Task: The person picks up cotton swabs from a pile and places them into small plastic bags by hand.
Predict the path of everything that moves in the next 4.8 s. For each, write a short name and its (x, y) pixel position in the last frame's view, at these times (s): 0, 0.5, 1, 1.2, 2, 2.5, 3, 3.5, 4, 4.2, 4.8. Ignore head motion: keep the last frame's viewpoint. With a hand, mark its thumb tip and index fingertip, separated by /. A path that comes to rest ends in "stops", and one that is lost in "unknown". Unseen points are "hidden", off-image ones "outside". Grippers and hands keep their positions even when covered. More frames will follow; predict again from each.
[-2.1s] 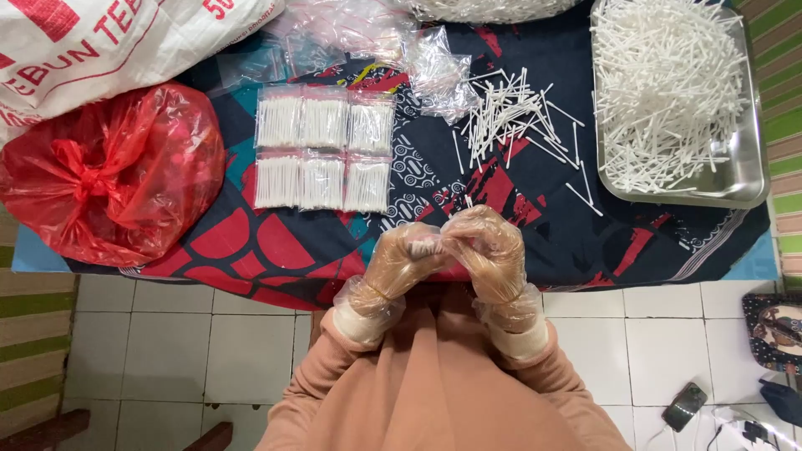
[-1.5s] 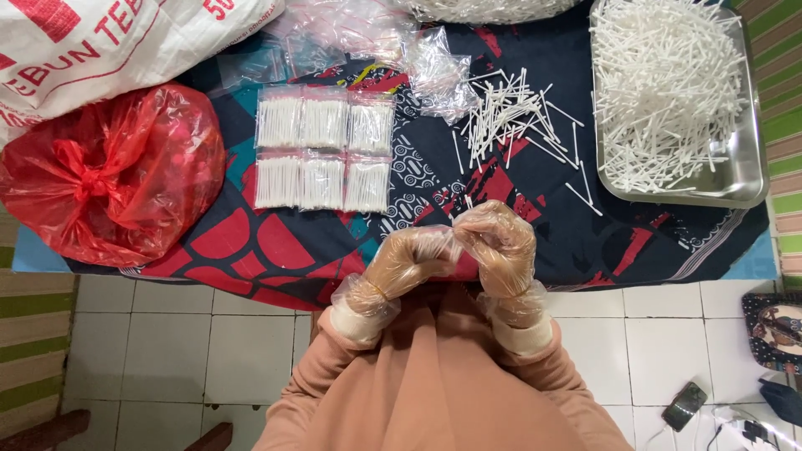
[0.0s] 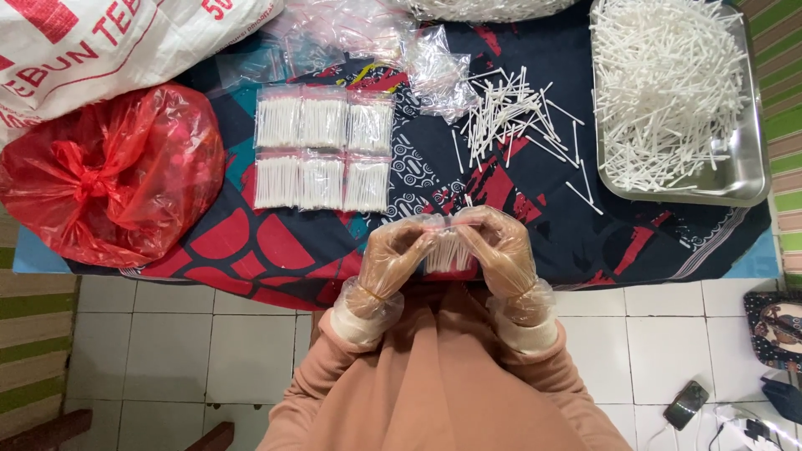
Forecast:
small clear zip bag of cotton swabs: (447, 248) (448, 256) (449, 250) (445, 261) (449, 244) (449, 244) (452, 222) (450, 226) (444, 232) (438, 222) (417, 177)
left hand: (440, 230)/(440, 230) (436, 235)/(440, 229) (436, 240)/(438, 236) (438, 235)/(433, 228) (440, 228)/(441, 228) (446, 231)/(448, 225) (443, 231)/(451, 229) (442, 235)/(446, 235) (452, 232)/(451, 215) (443, 225)/(445, 210) (394, 195)/(394, 188)
right hand: (454, 225)/(453, 223) (447, 235)/(446, 233) (454, 236)/(456, 237) (458, 231)/(457, 236) (461, 226)/(460, 229) (454, 228)/(453, 232) (444, 224)/(449, 221) (449, 228)/(450, 233) (450, 215)/(457, 204) (434, 224)/(442, 211) (412, 186)/(414, 184)

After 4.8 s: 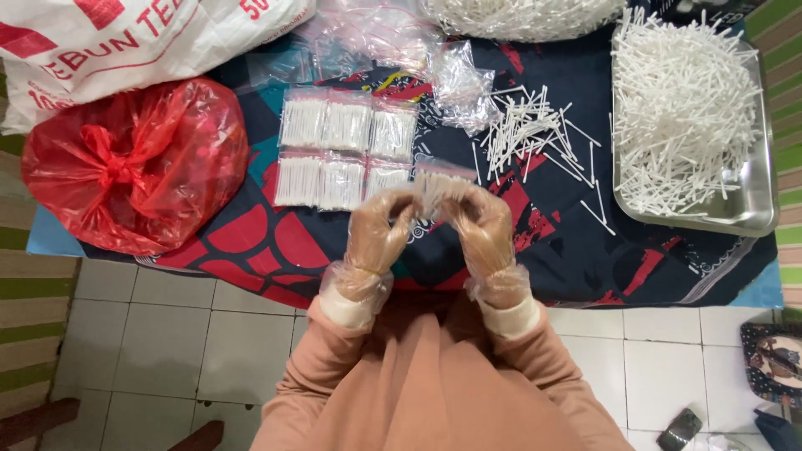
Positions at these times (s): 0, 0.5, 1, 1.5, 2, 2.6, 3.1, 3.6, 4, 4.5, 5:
small clear zip bag of cotton swabs: (440, 189) (395, 122) stops
left hand: (418, 205)/(418, 198) (372, 130)/(368, 123) (378, 135)/(377, 129) (492, 154)/(484, 141) (507, 163)/(507, 158) (490, 172)/(503, 160) (501, 191)/(505, 183) (508, 187)/(510, 172) (514, 194)/(522, 172) (531, 184)/(535, 173) (498, 221)/(493, 222)
right hand: (438, 198)/(441, 196) (395, 128)/(411, 104) (405, 125)/(425, 97) (556, 152)/(566, 141) (532, 173)/(547, 150) (541, 179)/(536, 160) (521, 186)/(529, 185) (529, 186)/(531, 187) (529, 188)/(531, 183) (546, 192)/(540, 186) (499, 236)/(492, 234)

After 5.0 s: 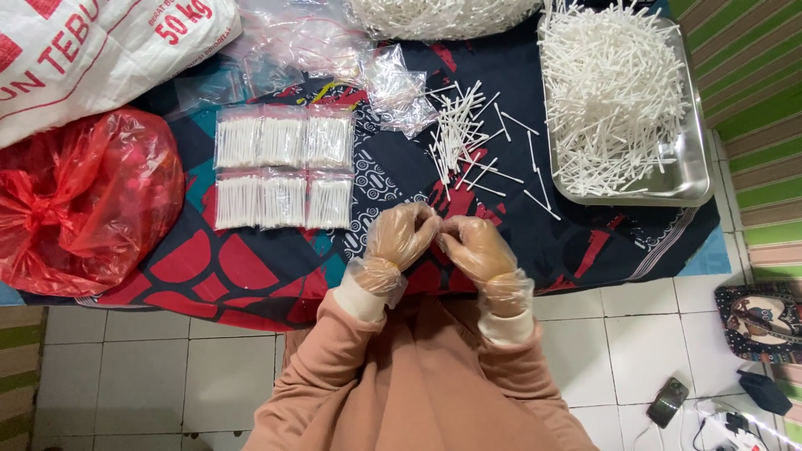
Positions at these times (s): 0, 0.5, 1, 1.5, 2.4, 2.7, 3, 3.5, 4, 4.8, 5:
white cotton swab: hidden hidden hidden hidden (429, 164) (438, 172) (425, 202) (424, 223) hidden hidden hidden
left hand: (438, 221)/(434, 222) (427, 208)/(415, 216) (442, 191)/(438, 185) (428, 225)/(421, 230) (417, 227)/(409, 222) (422, 226)/(413, 215) (429, 208)/(425, 207) (424, 222)/(407, 232) (456, 201)/(441, 201) (492, 182)/(474, 188) (477, 214)/(473, 208)
right hand: (440, 236)/(434, 234) (445, 197)/(453, 195) (442, 203)/(444, 203) (438, 223)/(437, 220) (443, 182)/(448, 182) (449, 194)/(447, 189) (438, 221)/(437, 214) (434, 230)/(435, 224) (498, 189)/(502, 176) (495, 178)/(503, 168) (488, 187)/(492, 186)

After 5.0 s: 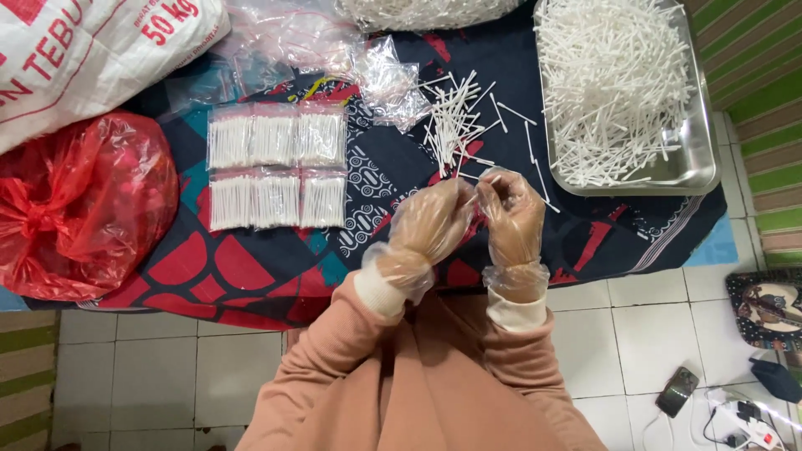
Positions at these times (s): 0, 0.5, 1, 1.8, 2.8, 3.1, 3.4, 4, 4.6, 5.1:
white cotton swab: (476, 179) (433, 216) hidden hidden hidden hidden hidden hidden hidden hidden
left hand: (470, 208)/(466, 202) (443, 208)/(438, 207) (435, 207)/(427, 207) (490, 175)/(481, 187) (431, 218)/(423, 210) (443, 175)/(439, 169) (446, 172)/(441, 167) (448, 192)/(446, 189) (411, 213)/(397, 221) (422, 192)/(404, 206)
right hand: (479, 181)/(483, 180) (438, 220)/(436, 217) (461, 204)/(464, 200) (503, 188)/(502, 191) (449, 190)/(446, 187) (455, 169)/(463, 176) (471, 172)/(474, 181) (447, 219)/(441, 210) (438, 192)/(444, 180) (441, 171)/(454, 174)

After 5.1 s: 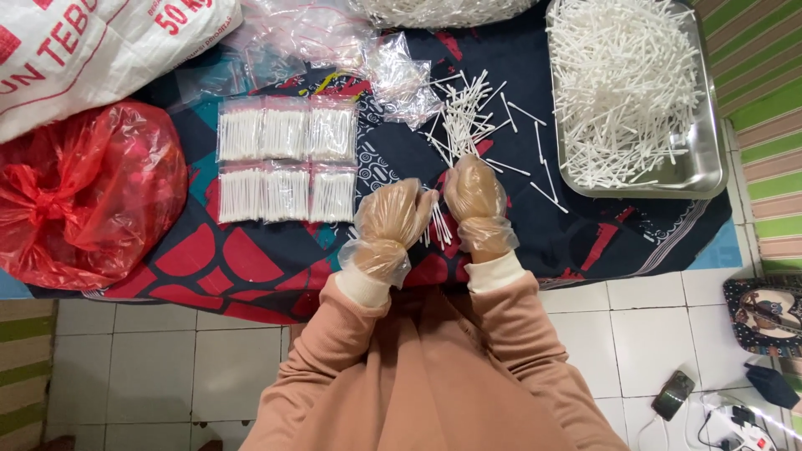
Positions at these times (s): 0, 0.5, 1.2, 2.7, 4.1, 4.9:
white cotton swab: (508, 167) (508, 167) (508, 167) (458, 207) hidden hidden
white cotton swab: hidden (452, 194) (437, 210) hidden hidden hidden
left hand: (432, 191)/(413, 204) (443, 192)/(446, 183) (430, 221)/(423, 225) (459, 196)/(462, 193) (421, 211)/(423, 211) (417, 208)/(414, 205)
right hand: (449, 171)/(462, 174) (465, 195)/(462, 197) (443, 200)/(447, 189) (460, 214)/(460, 208) (446, 221)/(435, 223) (450, 179)/(459, 174)

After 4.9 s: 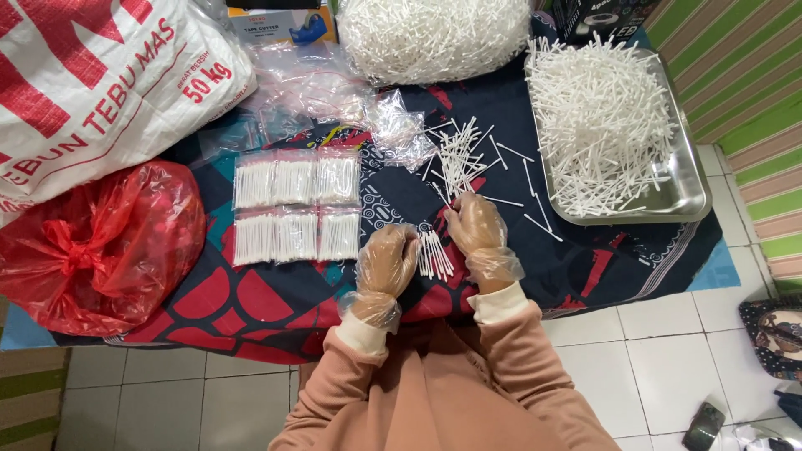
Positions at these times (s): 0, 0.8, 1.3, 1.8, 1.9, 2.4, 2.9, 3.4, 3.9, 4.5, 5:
white cotton swab: (543, 227) (543, 227) (543, 227) (543, 227) (543, 227) (543, 227) (543, 227) (543, 227) (539, 221) (549, 232) (532, 248)
white cotton swab: (441, 194) (435, 235) (434, 244) hidden hidden hidden hidden hidden hidden hidden hidden
left hand: (418, 241)/(415, 239) (423, 231)/(424, 226) (430, 254)/(421, 257) (443, 166)/(434, 169) (438, 175)/(434, 174) (436, 181)/(431, 184) (416, 237)/(416, 228) (423, 240)/(420, 233) (475, 226)/(473, 222) (525, 218)/(528, 218) (506, 253)/(506, 261)
right hand: (448, 213)/(457, 208) (451, 237)/(445, 236) (438, 235)/(435, 232) (455, 190)/(459, 183) (456, 190)/(457, 187) (461, 197)/(460, 196) (455, 243)/(450, 238) (450, 245)/(446, 235) (538, 233)/(542, 224) (556, 242)/(559, 240) (542, 232)/(544, 232)

